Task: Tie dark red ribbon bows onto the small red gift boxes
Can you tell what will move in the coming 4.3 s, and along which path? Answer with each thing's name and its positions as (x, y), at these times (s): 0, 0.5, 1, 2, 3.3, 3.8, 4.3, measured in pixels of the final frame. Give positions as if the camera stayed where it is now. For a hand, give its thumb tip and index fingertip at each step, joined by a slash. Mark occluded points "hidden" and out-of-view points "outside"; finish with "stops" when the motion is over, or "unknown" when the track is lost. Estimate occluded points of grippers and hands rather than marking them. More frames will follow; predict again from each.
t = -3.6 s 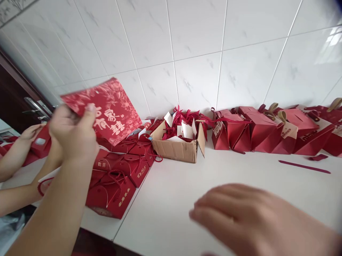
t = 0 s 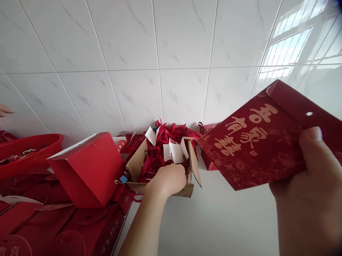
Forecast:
small red gift box with gold characters: (263, 139) (264, 140) (276, 142) (275, 146) hidden hidden hidden
dark red ribbon strap with gold stud: hidden hidden hidden (166, 143) hidden (234, 155) (230, 152)
left hand: (181, 176)/(182, 188) (181, 178)/(191, 166) (182, 174)/(188, 175) (170, 136)/(167, 140) (198, 160)/(198, 150) (228, 182)/(230, 181) (240, 175)/(233, 198)
right hand: (298, 132)/(310, 120) (304, 130)/(313, 119) (308, 127)/(319, 123) (304, 130)/(310, 127) (226, 162)/(216, 165) (237, 147)/(226, 156) (245, 159)/(236, 163)

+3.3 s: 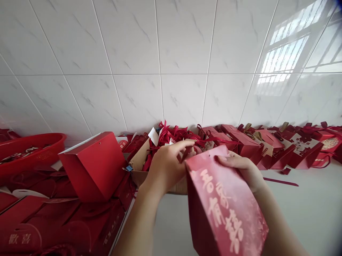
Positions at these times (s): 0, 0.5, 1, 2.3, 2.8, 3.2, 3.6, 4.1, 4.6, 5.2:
small red gift box with gold characters: hidden (271, 205) (241, 220) hidden (230, 171) (224, 182) stops
dark red ribbon strap with gold stud: hidden (224, 153) (220, 150) (204, 148) (169, 136) (181, 138) (203, 143) (210, 160) (223, 233) (230, 246)
left hand: (194, 158)/(195, 149) (218, 175)/(220, 174) (227, 168)/(222, 188) (210, 162)/(209, 170) (168, 146)/(171, 157) (183, 148)/(188, 155) (208, 156)/(212, 162) (216, 169)/(219, 176) (217, 186)/(220, 194) (225, 200)/(231, 215)
right hand: (218, 159)/(210, 162) (230, 147)/(220, 155) (236, 157)/(228, 161) (234, 161)/(214, 157) (225, 151)/(225, 154) (220, 153)/(217, 152) (223, 160)/(219, 151) (225, 177)/(226, 177) (241, 195)/(228, 207) (249, 212)/(237, 237)

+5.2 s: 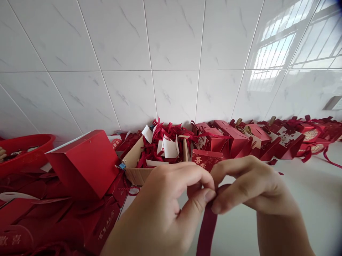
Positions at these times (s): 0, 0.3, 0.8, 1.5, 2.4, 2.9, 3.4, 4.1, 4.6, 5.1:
small red gift box with gold characters: (207, 161) (207, 161) (207, 161) (207, 161) (207, 161) (207, 161) (208, 170) (214, 171) (221, 176) hidden
dark red ribbon strap with gold stud: (207, 226) (202, 206) (208, 196) (220, 203) (221, 197) (218, 155) hidden hidden hidden hidden
left hand: (207, 188)/(211, 200) (196, 160)/(203, 165) (198, 160)/(203, 158) (203, 163)/(213, 161) (202, 154)/(206, 157) (193, 149)/(195, 150) (190, 158)/(199, 149) (205, 152)/(202, 152) (212, 150)/(211, 156) (206, 152)/(210, 159)
right hand: (225, 196)/(211, 216) (216, 154)/(208, 146) (204, 168)/(207, 154) (208, 164)/(210, 157) (212, 155)/(206, 150) (220, 148)/(219, 147) (212, 165)/(211, 166) (217, 161)/(216, 164) (224, 161)/(222, 161) (225, 158)/(228, 151)

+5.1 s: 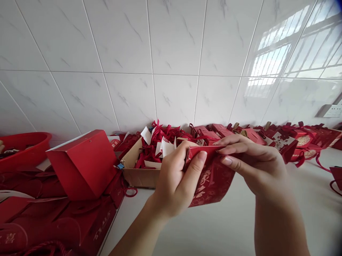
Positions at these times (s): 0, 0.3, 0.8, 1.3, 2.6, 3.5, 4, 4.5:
small red gift box with gold characters: (211, 178) (205, 177) (205, 175) (209, 173) (206, 166) (192, 178) (201, 172) (204, 174)
dark red ribbon strap with gold stud: hidden (209, 178) (216, 183) (211, 182) (191, 158) (172, 193) (180, 179) (187, 181)
left hand: (203, 153)/(206, 160) (202, 156)/(205, 160) (201, 159)/(205, 159) (204, 160)/(207, 160) (189, 166)/(182, 167) (172, 160)/(174, 156) (185, 169)/(197, 169) (191, 174)/(202, 170)
right hand: (220, 159)/(222, 153) (219, 161)/(222, 157) (218, 159)/(226, 149) (216, 159)/(226, 155) (212, 143)/(224, 151) (187, 191)/(199, 189) (191, 186)/(205, 184) (194, 186)/(207, 184)

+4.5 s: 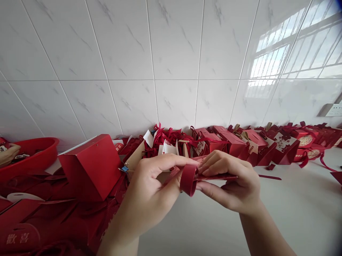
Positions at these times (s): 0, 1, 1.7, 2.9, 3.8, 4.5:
small red gift box with gold characters: (202, 171) (201, 171) (204, 169) (204, 166) (202, 163) (185, 191)
dark red ribbon strap with gold stud: (188, 180) (187, 187) (193, 196) (198, 194) (190, 174) (171, 171)
left hand: (192, 174)/(202, 170) (193, 177)/(193, 180) (194, 193)/(199, 185) (196, 187)/(209, 189) (187, 175)/(186, 173) (172, 172)/(176, 174)
right hand: (195, 185)/(207, 183) (197, 184)/(209, 183) (203, 186)/(213, 186) (205, 184)/(215, 184) (200, 175)/(210, 176) (173, 185)/(174, 176)

